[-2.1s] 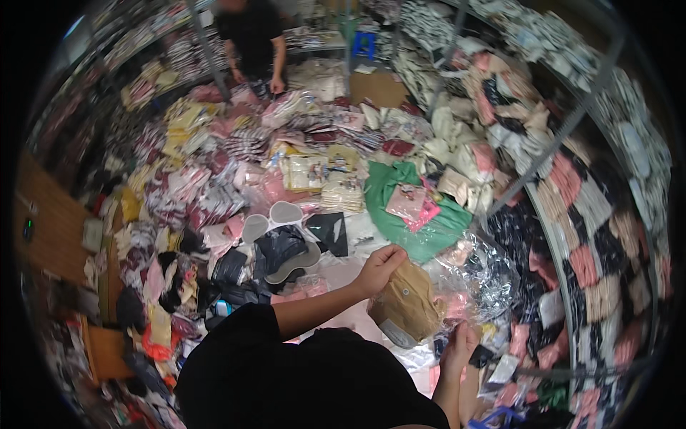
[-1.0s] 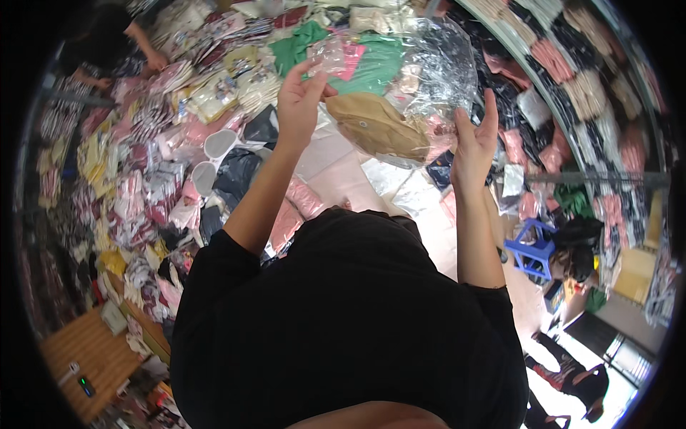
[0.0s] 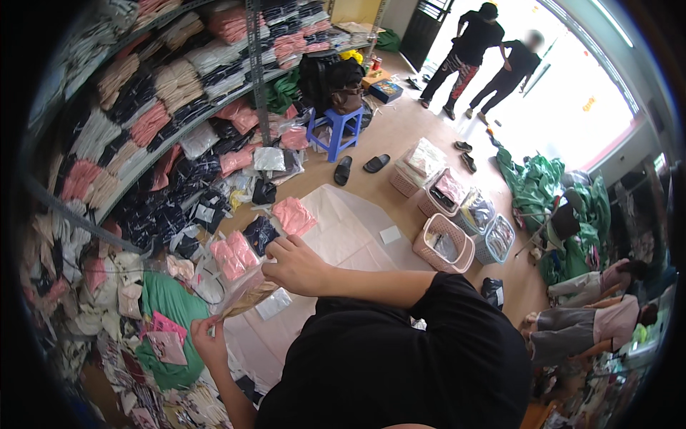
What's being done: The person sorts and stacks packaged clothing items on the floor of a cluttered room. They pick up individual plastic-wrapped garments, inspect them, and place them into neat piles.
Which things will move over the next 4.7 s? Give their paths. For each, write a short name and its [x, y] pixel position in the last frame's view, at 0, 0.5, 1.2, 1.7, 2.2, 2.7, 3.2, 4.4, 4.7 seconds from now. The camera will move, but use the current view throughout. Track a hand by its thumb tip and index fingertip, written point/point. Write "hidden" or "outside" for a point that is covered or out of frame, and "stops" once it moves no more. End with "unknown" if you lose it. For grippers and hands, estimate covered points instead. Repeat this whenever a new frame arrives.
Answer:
clear plastic bag of tan and pink garments: [247, 294] [310, 256] [365, 235] [361, 222] [363, 234] [376, 226] [384, 227] [385, 220] [385, 217]
left hand: [220, 325]/[214, 320] [263, 268]/[257, 248] [327, 216]/[330, 218] [311, 216]/[319, 215] [344, 233]/[340, 231] [357, 220]/[355, 219] [375, 228]/[361, 224] [375, 223]/[362, 225] [373, 220]/[361, 222]
right hand: [272, 275]/[274, 271] [327, 195]/[329, 194] [392, 215]/[381, 219] [381, 203]/[371, 207] [385, 205]/[374, 216] [407, 202]/[399, 210] [399, 217]/[394, 217] [398, 210]/[391, 209] [399, 208]/[391, 208]

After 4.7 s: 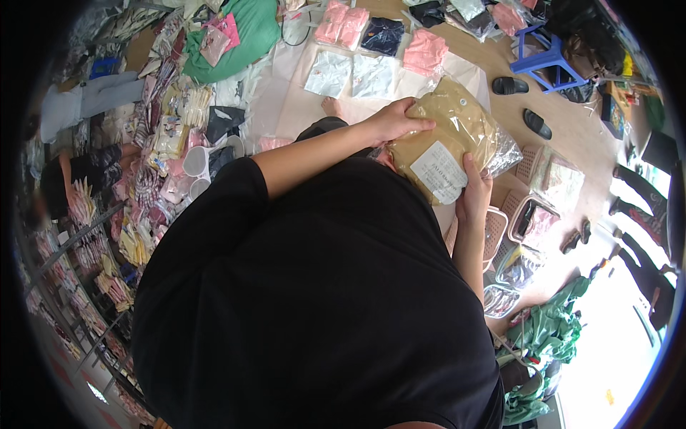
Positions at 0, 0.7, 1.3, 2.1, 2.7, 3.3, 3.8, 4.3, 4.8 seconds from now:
clear plastic bag of tan and pink garments: [449, 140] [446, 137] [445, 143] [449, 144] [460, 145] [463, 141] [453, 116] [465, 137] [483, 152]
left hand: [434, 124]/[429, 111] [432, 121]/[425, 110] [435, 131]/[426, 116] [437, 130]/[431, 116] [446, 117]/[444, 117] [448, 136]/[451, 116] [442, 114]/[442, 96] [455, 131]/[459, 115] [477, 145]/[485, 127]
right hand: [470, 156]/[468, 146] [470, 150]/[467, 140] [469, 158]/[467, 149] [470, 160]/[468, 151] [483, 164]/[484, 155] [494, 154]/[485, 143] [459, 156]/[455, 149] [489, 175]/[483, 169] [511, 184]/[508, 177]

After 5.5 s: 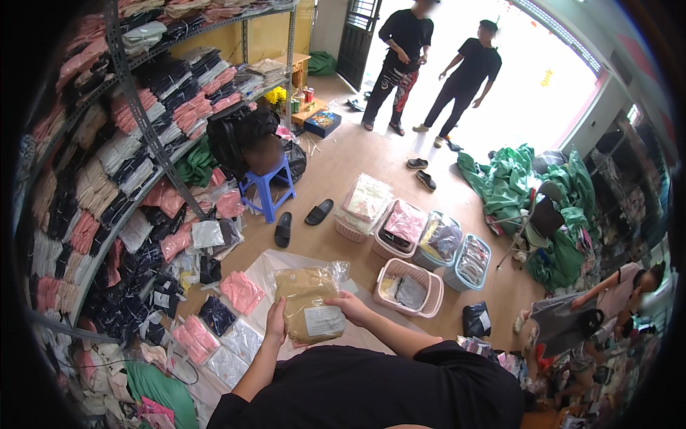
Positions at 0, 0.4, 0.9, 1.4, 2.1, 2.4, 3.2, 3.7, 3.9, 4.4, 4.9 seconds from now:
clear plastic bag of tan and pink garments: [309, 304] [297, 302] [270, 301] [241, 303] [264, 302] [273, 301] [267, 298] [268, 297] [263, 297] stops
left hand: [284, 298]/[289, 295] [276, 304]/[276, 299] [248, 306]/[245, 296] [217, 310]/[217, 301] [239, 308]/[232, 294] [247, 306]/[241, 291] unknown
right hand: [326, 300]/[321, 297] [321, 285]/[314, 292] [316, 276]/[315, 283] [327, 261]/[327, 263] [317, 287]/[323, 292] [325, 282]/[330, 287] [322, 281]/[324, 286] [321, 269]/[323, 280] [317, 272]/[319, 282] [317, 284]/[318, 286] [318, 286]/[317, 284]

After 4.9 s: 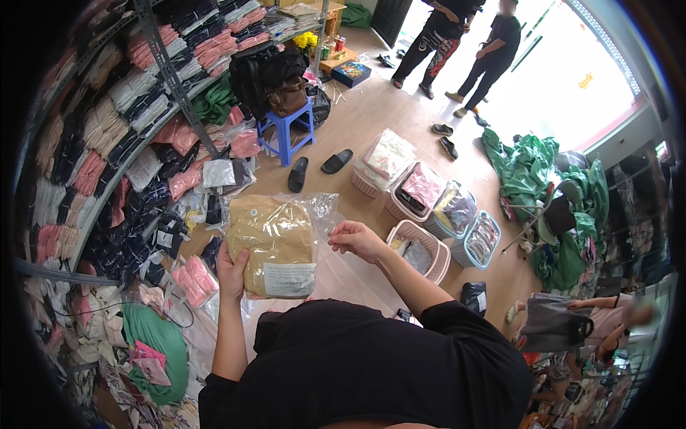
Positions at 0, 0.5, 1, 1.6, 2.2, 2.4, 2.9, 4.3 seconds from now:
clear plastic bag of tan and pink garments: [273, 246] [282, 248] [284, 232] [275, 232] [267, 224] [263, 229] [262, 225] [239, 215]
left hand: [246, 249]/[241, 234] [260, 256]/[254, 236] [259, 243]/[247, 223] [250, 242]/[239, 222] [232, 230]/[228, 216] [225, 230]/[227, 215] [225, 227]/[228, 212] [216, 209]/[223, 200]
right hand: [334, 238]/[333, 236] [328, 253]/[324, 250] [339, 223]/[334, 219] [327, 226]/[323, 236] [339, 209]/[334, 217] [340, 208]/[333, 216] [351, 203]/[344, 206] [291, 224]/[291, 215]

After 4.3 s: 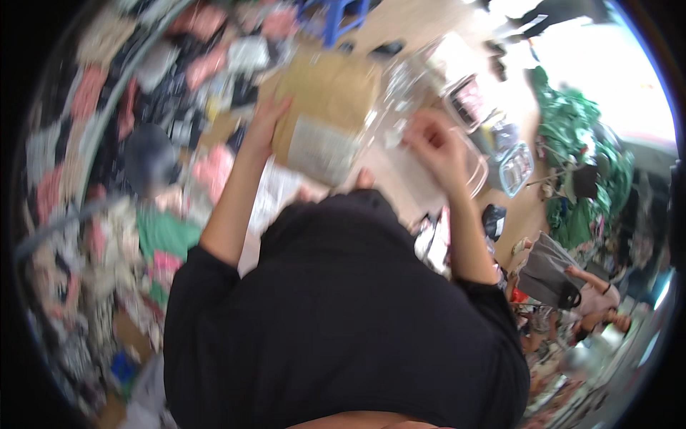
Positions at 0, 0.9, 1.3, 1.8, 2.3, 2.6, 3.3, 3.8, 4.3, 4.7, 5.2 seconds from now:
clear plastic bag of tan and pink garments: [327, 113] [317, 114] [316, 116] [350, 111] [377, 134] [374, 132] [361, 131] [373, 123] [366, 113] [372, 108] [382, 106]
left hand: [287, 101]/[292, 89] [277, 100]/[285, 91] [283, 107]/[286, 98] [324, 111]/[362, 111] [374, 93]/[406, 104] [369, 94]/[404, 93] [358, 104]/[377, 95] [355, 93]/[381, 87] [347, 85]/[375, 77] [363, 93]/[333, 79] [323, 84]/[343, 79]
right hand: [408, 138]/[408, 125] [398, 120]/[395, 118] [403, 136]/[401, 129] [430, 100]/[438, 101] [431, 52]/[452, 0] [436, 54]/[423, 35] [381, 116]/[378, 89] [390, 124]/[393, 88] [406, 98]/[392, 80] [390, 108]/[393, 92] [423, 87]/[416, 78]

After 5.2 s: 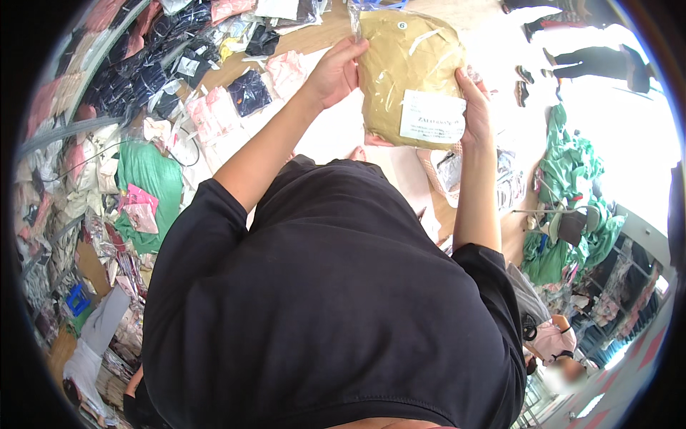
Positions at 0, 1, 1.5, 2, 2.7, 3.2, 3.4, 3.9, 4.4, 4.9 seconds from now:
clear plastic bag of tan and pink garments: [412, 78] [414, 129] [405, 125] [400, 118] [387, 113] [385, 118] [382, 118] [367, 123] [334, 130] [318, 117]
left hand: [358, 36]/[379, 39] [382, 115]/[392, 109] [377, 93]/[390, 99] [386, 113]/[386, 105] [371, 105]/[372, 101] [369, 110]/[368, 106] [366, 113]/[364, 103] [352, 124]/[344, 106] [321, 139]/[302, 134] [309, 125]/[299, 125]
right hand: [460, 73]/[454, 64] [449, 115]/[446, 116] [446, 111]/[440, 113] [436, 112]/[430, 111] [438, 117]/[430, 116] [435, 123]/[434, 131] [433, 124]/[429, 126] [385, 129]/[390, 121] [355, 129]/[358, 129] [332, 116]/[338, 114]

